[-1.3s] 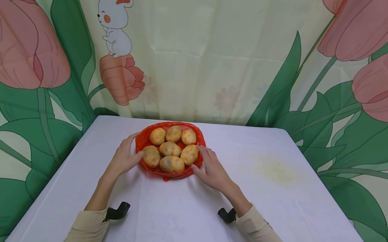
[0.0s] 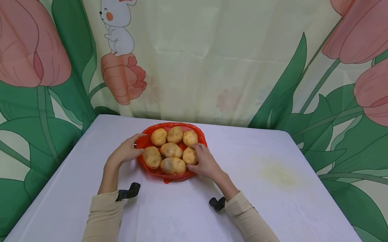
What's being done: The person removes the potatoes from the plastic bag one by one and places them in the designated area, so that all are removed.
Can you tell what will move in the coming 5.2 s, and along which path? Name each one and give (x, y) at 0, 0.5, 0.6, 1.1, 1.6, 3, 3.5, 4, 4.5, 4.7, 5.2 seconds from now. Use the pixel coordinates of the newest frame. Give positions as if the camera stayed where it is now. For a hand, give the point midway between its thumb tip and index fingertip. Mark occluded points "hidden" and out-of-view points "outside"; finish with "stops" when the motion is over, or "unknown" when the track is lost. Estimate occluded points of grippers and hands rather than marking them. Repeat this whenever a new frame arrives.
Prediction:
yellow potato: (190, 156) (192, 156) (192, 155) (197, 156) (209, 159) (218, 146) stops
right hand: (190, 156) (191, 156) (191, 156) (197, 157) (209, 161) (218, 146) (219, 147) (219, 148) (215, 149) (210, 151) (195, 157)

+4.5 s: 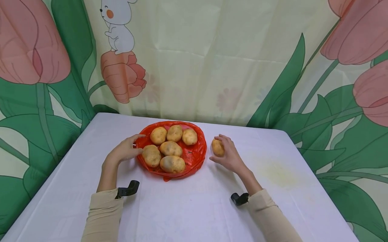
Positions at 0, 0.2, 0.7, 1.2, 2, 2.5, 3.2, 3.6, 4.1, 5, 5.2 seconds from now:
oblong potato with a gray patch: (173, 164) (173, 164) (173, 164) (173, 164) (172, 164) (173, 164) (174, 160) (181, 158) (192, 153) (213, 147) (216, 146)
right hand: (214, 148) (210, 149) (194, 155) (179, 163) (172, 166) (174, 165) (176, 161) (182, 158) (194, 154) (217, 147) (221, 147)

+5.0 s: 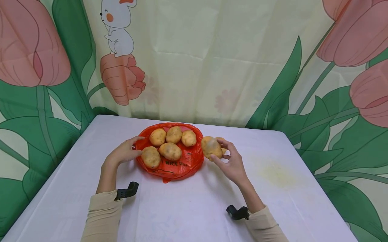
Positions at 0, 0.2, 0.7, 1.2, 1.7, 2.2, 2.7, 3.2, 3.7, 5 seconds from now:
oblong potato with a gray patch: (212, 148) (215, 147) (225, 144) (233, 142) (238, 145) (239, 148) stops
right hand: (216, 148) (220, 148) (231, 144) (239, 141) (244, 143) (246, 146) (245, 148) (245, 147) (247, 148) (221, 142)

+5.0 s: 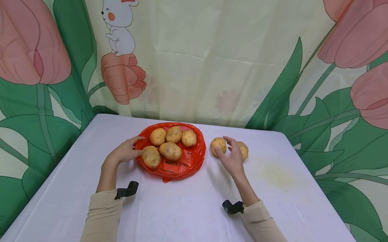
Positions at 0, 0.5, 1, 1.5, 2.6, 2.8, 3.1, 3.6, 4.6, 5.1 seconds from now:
oval potato with a dark spot: (170, 151) (170, 151) (170, 151) (170, 151) (170, 151) (170, 151) (170, 151) (170, 151) (178, 151) (186, 152)
right hand: (222, 143) (208, 142) (197, 144) (187, 146) (174, 149) (173, 150) (172, 151) (172, 152) (181, 152) (189, 153)

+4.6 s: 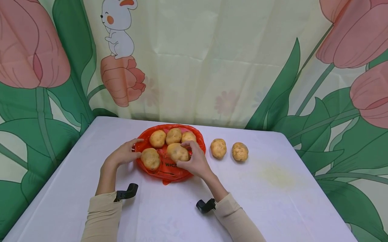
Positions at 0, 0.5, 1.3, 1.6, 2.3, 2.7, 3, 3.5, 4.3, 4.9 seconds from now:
oval potato with a dark spot: (178, 153) (186, 154) (201, 153) (209, 153) (223, 150) (232, 149) (236, 148) (248, 147) (259, 150) (261, 154)
right hand: (181, 154) (189, 155) (205, 155) (212, 154) (227, 152) (235, 151) (240, 150) (253, 148) (264, 150) (266, 154)

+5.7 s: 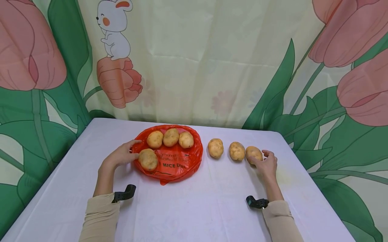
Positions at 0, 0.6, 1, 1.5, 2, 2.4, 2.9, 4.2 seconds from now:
right hand: (260, 155) (257, 150) (248, 145) (235, 142) (224, 141) (212, 144) (200, 147) (189, 140)

